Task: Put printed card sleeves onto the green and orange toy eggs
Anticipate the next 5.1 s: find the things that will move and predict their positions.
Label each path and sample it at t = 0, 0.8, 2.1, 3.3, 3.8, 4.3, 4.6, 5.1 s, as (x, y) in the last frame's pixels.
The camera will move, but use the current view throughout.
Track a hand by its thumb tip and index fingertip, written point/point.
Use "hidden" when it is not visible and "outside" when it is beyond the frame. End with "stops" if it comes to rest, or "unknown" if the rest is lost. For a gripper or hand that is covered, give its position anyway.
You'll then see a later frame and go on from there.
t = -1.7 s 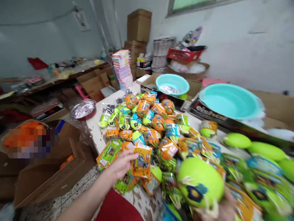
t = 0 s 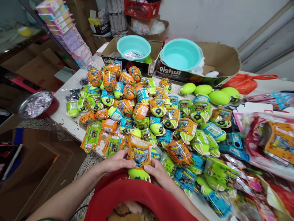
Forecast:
green toy egg: (139, 172) (139, 157) (186, 110) stops
green toy egg: (188, 89) (188, 89) (188, 89) (188, 89) (186, 88) (193, 80) (159, 129) (144, 150)
orange printed sleeve: (139, 153) (139, 161) (185, 105) stops
green printed sleeve: (113, 145) (113, 145) (109, 143) (145, 126) (136, 122) (130, 118) (141, 122) (134, 138)
left hand: (136, 164)/(143, 153) (140, 169)/(145, 157) (106, 143)/(105, 148) (142, 120)/(145, 117) unknown

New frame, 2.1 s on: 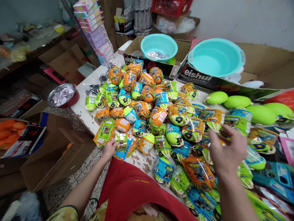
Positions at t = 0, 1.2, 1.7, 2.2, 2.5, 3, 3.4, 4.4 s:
green toy egg: (217, 98) (217, 98) (216, 96) (232, 89) (180, 140) (160, 160) (156, 159) (154, 175)
green printed sleeve: (121, 142) (167, 136) (156, 128) (148, 123) (163, 130) (155, 147) (156, 147) (157, 160)
left hand: (119, 142)/(117, 146) (166, 128)/(167, 125) unknown

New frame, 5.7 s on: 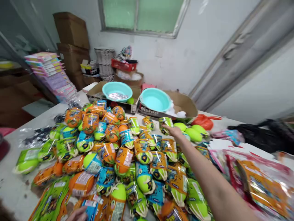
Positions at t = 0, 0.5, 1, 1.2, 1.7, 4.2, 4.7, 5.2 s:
green toy egg: (193, 134) (193, 134) (193, 134) (193, 134) (193, 134) (193, 134) (191, 130) (214, 163)
blue printed sleeve: (90, 209) (83, 217) outside outside outside hidden hidden hidden

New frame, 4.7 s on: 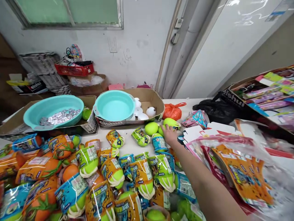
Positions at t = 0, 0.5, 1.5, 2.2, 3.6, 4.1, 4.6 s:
green toy egg: (162, 131) outside hidden hidden hidden hidden (186, 192)
right hand: (167, 133)/(162, 126) (209, 219)/(189, 191) unknown

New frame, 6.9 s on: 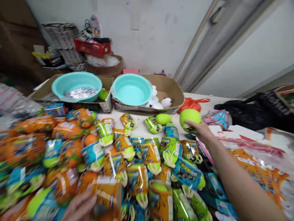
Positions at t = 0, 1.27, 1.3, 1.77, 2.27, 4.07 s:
green toy egg: (190, 120) outside outside hidden outside (176, 180)
orange printed sleeve: (107, 198) outside outside outside outside (170, 172)

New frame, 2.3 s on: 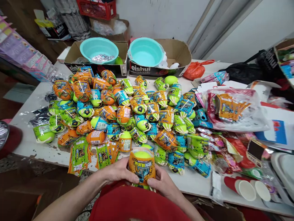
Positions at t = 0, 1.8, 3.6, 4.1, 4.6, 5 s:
green toy egg: (171, 80) (171, 80) (171, 80) (173, 80) (193, 111) (155, 141)
green toy egg: (142, 163) (178, 110) stops
orange printed sleeve: (142, 168) (175, 104) stops
green printed sleeve: (104, 155) (102, 158) hidden hidden (129, 120) (136, 133)
right hand: (150, 181)/(142, 162) (153, 143)/(159, 135) (174, 79)/(176, 74) (171, 81)/(174, 73) (200, 103)/(189, 100) (163, 142)/(154, 136)

